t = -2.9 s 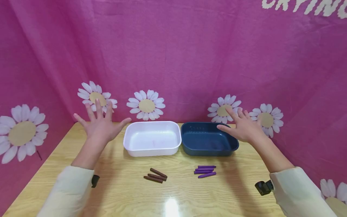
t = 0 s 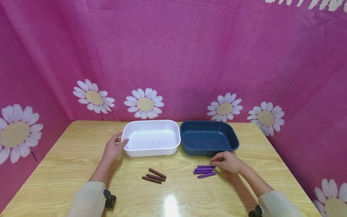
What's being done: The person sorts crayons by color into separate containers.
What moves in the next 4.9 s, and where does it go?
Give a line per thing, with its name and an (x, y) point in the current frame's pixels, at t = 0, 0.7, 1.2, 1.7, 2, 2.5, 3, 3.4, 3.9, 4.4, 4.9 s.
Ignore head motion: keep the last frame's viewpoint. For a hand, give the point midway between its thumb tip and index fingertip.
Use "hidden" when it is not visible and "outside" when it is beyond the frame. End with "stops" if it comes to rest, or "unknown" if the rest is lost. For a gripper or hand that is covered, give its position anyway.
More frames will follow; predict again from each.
purple crayon: (206, 166) (205, 165) (205, 164) (205, 163) (205, 163) (205, 162) (205, 163) (205, 160) (204, 157) (201, 154) (195, 150)
right hand: (212, 161) (209, 162) (208, 163) (209, 162) (210, 161) (210, 162) (209, 161) (210, 159) (208, 156) (205, 152) (200, 149)

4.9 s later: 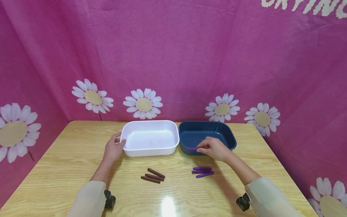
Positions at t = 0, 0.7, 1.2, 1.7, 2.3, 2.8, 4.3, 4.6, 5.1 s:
purple crayon: (194, 149) (186, 146) (182, 145) (176, 143) (168, 139) (162, 140) hidden hidden hidden
right hand: (198, 149) (191, 146) (186, 145) (180, 142) (173, 139) (167, 140) (162, 140) (164, 138) (170, 137)

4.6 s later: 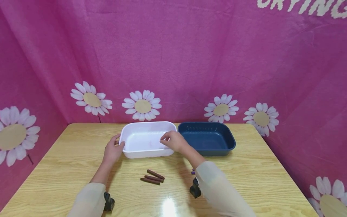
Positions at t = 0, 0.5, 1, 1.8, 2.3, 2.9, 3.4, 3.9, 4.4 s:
purple crayon: (194, 170) (194, 170) (194, 170) (194, 170) (194, 170) (194, 170) (203, 169) stops
right hand: (163, 139) (169, 138) (177, 142) (193, 153) (203, 161) (207, 166) stops

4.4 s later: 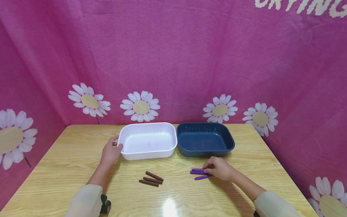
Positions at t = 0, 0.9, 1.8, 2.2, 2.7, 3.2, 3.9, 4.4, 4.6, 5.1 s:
purple crayon: (200, 170) (200, 166) (198, 163) (197, 162) (195, 159) (190, 155) (184, 149) (178, 147) (176, 145) (171, 144)
right hand: (205, 167) (205, 164) (204, 162) (202, 160) (200, 157) (195, 154) (189, 148) (183, 147) (182, 145) (177, 143)

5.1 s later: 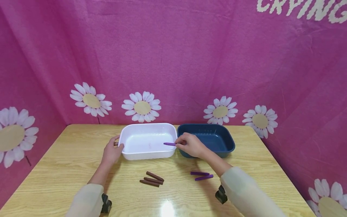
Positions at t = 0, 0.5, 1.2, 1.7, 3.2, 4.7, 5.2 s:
purple crayon: (172, 144) (168, 142) (164, 139) (157, 139) hidden hidden hidden
right hand: (178, 143) (174, 141) (170, 139) (163, 138) (164, 138) (180, 146) (189, 153)

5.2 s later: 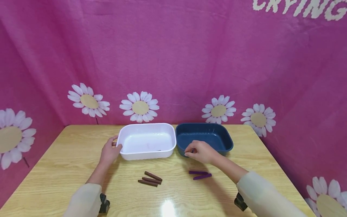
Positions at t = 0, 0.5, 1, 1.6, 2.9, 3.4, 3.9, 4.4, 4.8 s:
purple crayon: (198, 172) (198, 172) (198, 172) (196, 174) (196, 169) (195, 165) (194, 162) (192, 158) (189, 156)
right hand: (187, 153) (194, 163) (200, 167) (201, 170) (201, 167) (201, 163) (200, 159) (198, 157) (195, 155)

